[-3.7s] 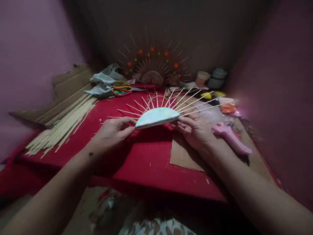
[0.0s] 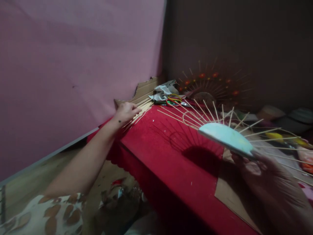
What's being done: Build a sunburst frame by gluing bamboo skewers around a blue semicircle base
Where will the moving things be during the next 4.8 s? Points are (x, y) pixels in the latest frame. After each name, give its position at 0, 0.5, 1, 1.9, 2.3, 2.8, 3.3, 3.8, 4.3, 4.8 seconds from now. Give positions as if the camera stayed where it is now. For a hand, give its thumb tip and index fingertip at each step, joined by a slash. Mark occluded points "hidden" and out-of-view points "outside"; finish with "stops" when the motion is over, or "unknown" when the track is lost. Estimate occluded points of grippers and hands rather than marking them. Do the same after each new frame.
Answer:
blue semicircle base with radiating skewers: (226, 138) (223, 138) (219, 137) (221, 138) (220, 139) (220, 139) (220, 140) stops
short bamboo skewer: hidden hidden hidden (228, 162) (228, 163) (237, 167) (238, 167) (242, 169) (235, 171) (223, 162)
right hand: (248, 148)/(257, 146) (247, 150)/(250, 142) (246, 146)/(246, 142) (249, 148)/(246, 147) (247, 150)/(246, 149) (247, 148)/(244, 146) (247, 150)/(246, 148) (247, 150)/(246, 148) (246, 151)/(245, 149) (248, 151)/(242, 148)

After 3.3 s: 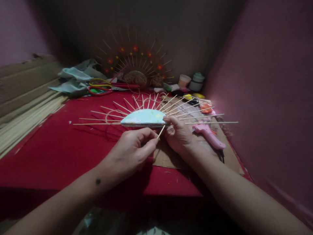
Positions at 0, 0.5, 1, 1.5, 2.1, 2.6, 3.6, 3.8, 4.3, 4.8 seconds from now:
blue semicircle base with radiating skewers: (144, 117) (144, 117) (145, 117) (146, 118) (146, 118) (147, 119) (149, 120) (154, 119) stops
short bamboo skewer: (158, 136) (162, 136) (157, 141) (150, 137) (152, 137) (147, 140) (138, 140) (143, 139) (150, 139) (149, 139)
left hand: (159, 141)/(159, 149) (162, 142)/(164, 148) (158, 144)/(157, 151) (151, 142)/(151, 147) (153, 141)/(153, 147) (148, 145)/(149, 149) (138, 146)/(138, 151) (142, 144)/(143, 149) (149, 143)/(149, 149) (150, 144)/(149, 150)

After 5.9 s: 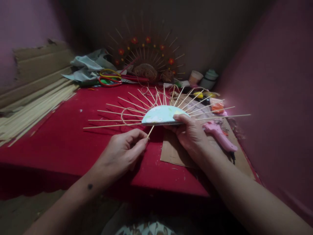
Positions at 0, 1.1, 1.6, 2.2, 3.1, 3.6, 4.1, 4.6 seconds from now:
blue semicircle base with radiating skewers: (165, 115) (165, 117) (168, 115) (171, 116) stops
short bamboo skewer: (148, 135) (144, 138) (144, 140) (149, 140) (151, 137) (150, 140) stops
left hand: (149, 140)/(148, 145) (143, 142)/(144, 146) (144, 145)/(146, 149) (148, 144)/(149, 147) (151, 140)/(152, 144) (150, 148)/(150, 148) stops
right hand: (175, 115)/(177, 112) (175, 116)/(176, 112) (180, 112)/(183, 109) (172, 115)/(174, 111) (175, 116)/(179, 111) stops

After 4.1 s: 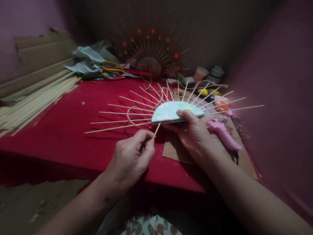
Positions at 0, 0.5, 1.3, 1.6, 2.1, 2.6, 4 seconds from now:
short bamboo skewer: (155, 135) (154, 137) (156, 133) (153, 133) (150, 133) (147, 133) (153, 132)
left hand: (152, 142)/(154, 141) (152, 143)/(155, 143) (153, 140)/(155, 140) (150, 139)/(152, 140) (148, 138)/(150, 138) (144, 138)/(147, 140) (150, 139)/(153, 139)

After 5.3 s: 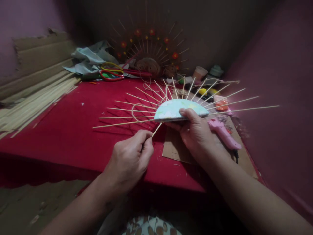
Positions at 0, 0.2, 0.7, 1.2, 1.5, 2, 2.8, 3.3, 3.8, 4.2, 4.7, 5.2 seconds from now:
short bamboo skewer: (153, 134) (154, 132) (153, 133) (153, 132) (154, 132) (151, 131) (153, 131) (148, 131) (151, 131) (152, 129) (145, 131) (159, 154)
left hand: (150, 141)/(154, 141) (151, 137)/(155, 138) (149, 140)/(153, 140) (149, 137)/(153, 138) (150, 138)/(153, 139) (148, 138)/(151, 138) (150, 136)/(152, 138) (144, 137)/(147, 138) (148, 139)/(150, 138) (148, 134)/(152, 136) (142, 139)/(145, 137) (151, 157)/(156, 159)

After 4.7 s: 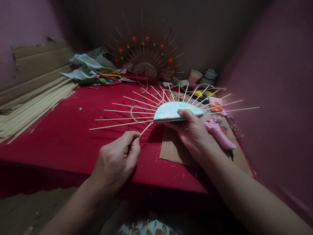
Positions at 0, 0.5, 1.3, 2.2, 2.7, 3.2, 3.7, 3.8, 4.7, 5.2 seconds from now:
blue semicircle base with radiating skewers: (178, 111) (178, 110) (181, 102) (177, 89) (163, 86) (167, 87) (164, 91) (163, 92) (157, 100) (158, 98)
short bamboo skewer: (141, 134) (154, 155) (114, 148) (81, 101) (84, 105) (79, 112) stops
left hand: (139, 141)/(142, 139) (148, 160)/(153, 161) (111, 151)/(112, 157) (82, 105)/(80, 110) (85, 106)/(84, 111) (126, 114)/(127, 118) (135, 97)/(135, 110) (136, 100)/(135, 111) (129, 104)/(128, 118) (137, 116)/(130, 114)
right hand: (178, 110)/(182, 108) (180, 108)/(183, 106) (183, 103)/(183, 98) (181, 90)/(182, 85) (172, 76)/(170, 82) (171, 92)/(173, 84) (165, 100)/(166, 88) (165, 101)/(166, 88) (158, 107)/(160, 92) (159, 106)/(161, 93)

